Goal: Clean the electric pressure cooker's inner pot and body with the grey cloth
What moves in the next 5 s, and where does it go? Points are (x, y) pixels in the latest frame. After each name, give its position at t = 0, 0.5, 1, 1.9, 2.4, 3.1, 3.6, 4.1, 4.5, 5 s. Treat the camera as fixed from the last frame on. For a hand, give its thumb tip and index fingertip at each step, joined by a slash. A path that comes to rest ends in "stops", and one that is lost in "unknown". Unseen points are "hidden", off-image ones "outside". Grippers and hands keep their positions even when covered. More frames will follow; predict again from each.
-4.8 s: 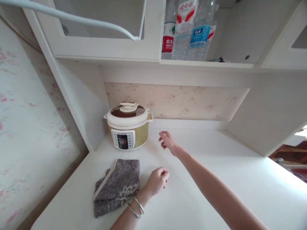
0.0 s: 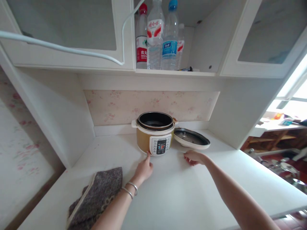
gold inner pot with black lining: (155, 120) (156, 120) (156, 121) (148, 113) (146, 166) (120, 160) (110, 149) (111, 150) stops
grey cloth: (97, 195) (97, 195) (97, 195) (97, 195) (97, 195) (97, 195) (97, 195) (97, 195) (113, 198) (192, 173)
left hand: (151, 163)/(149, 153) (143, 118)/(139, 126) (144, 121)/(142, 124) (125, 105)/(122, 110) (120, 167)/(115, 172) (95, 155)/(94, 156) unknown
right hand: (184, 155)/(186, 156) (171, 117)/(174, 125) (171, 119)/(172, 122) (173, 103)/(178, 110) (175, 155)/(185, 162) (144, 162)/(147, 167) (126, 149)/(127, 148) (113, 186)/(112, 171) (119, 223)/(117, 203) (190, 189)/(194, 176)

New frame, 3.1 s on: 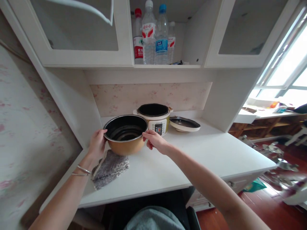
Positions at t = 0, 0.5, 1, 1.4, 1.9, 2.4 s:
gold inner pot with black lining: (126, 134) (117, 129) (118, 130) (119, 130) (119, 130) hidden
grey cloth: (111, 169) (111, 169) (111, 169) (122, 165) (183, 149) (181, 146)
right hand: (143, 133)/(145, 137) (130, 130)/(131, 129) (122, 153)/(120, 144) (128, 174)/(126, 164) (179, 157)/(183, 149) (186, 153)/(179, 144)

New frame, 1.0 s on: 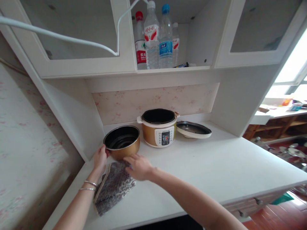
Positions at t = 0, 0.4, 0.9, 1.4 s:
grey cloth: (114, 186) (128, 181) (195, 159) (192, 155)
right hand: (127, 169)/(125, 158) (135, 196)/(132, 183) (193, 171)/(196, 160) (200, 165)/(191, 154)

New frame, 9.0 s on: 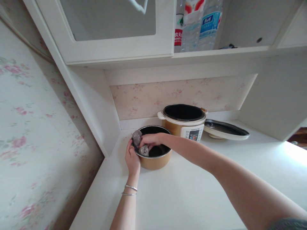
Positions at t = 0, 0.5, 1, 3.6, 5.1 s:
gold inner pot with black lining: (153, 148) (152, 147) (153, 148) (149, 140) (150, 137)
grey cloth: (141, 144) (144, 142) (155, 151) hidden (168, 141)
left hand: (131, 147)/(131, 140) (131, 147)/(131, 140) (131, 148)/(132, 141) (146, 146)/(145, 147) (146, 143)/(147, 136)
right hand: (140, 140)/(140, 139) (144, 145)/(145, 146) (144, 144)/(145, 144) unknown

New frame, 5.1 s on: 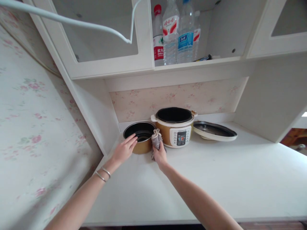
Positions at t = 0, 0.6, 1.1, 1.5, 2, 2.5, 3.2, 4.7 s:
grey cloth: (157, 141) (151, 144) (151, 145) (155, 143) (157, 142) (156, 142) (155, 142) (141, 153)
left hand: (135, 142)/(137, 137) (131, 144)/(134, 139) (131, 147)/(133, 143) (123, 143)/(124, 138) (127, 141)/(128, 137) (132, 145)/(135, 140) (127, 141)/(130, 136) (135, 142)/(137, 138)
right hand: (154, 146)/(157, 138) (148, 149)/(151, 139) (147, 151)/(149, 142) (152, 147)/(154, 141) (154, 146)/(156, 140) (152, 147)/(155, 140) (152, 146)/(155, 139) (139, 159)/(141, 148)

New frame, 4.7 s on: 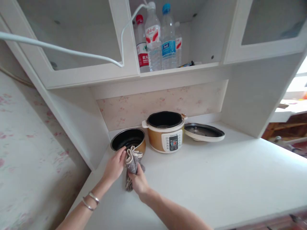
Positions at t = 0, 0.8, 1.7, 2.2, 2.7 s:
gold inner pot with black lining: (129, 144) (142, 143) stops
grey cloth: (132, 165) (154, 110) (158, 121) (160, 126) (173, 115)
left hand: (125, 154)/(127, 148) (153, 107)/(149, 104) unknown
right hand: (130, 172)/(132, 159) (185, 149)/(175, 153) (181, 155)/(172, 163) stops

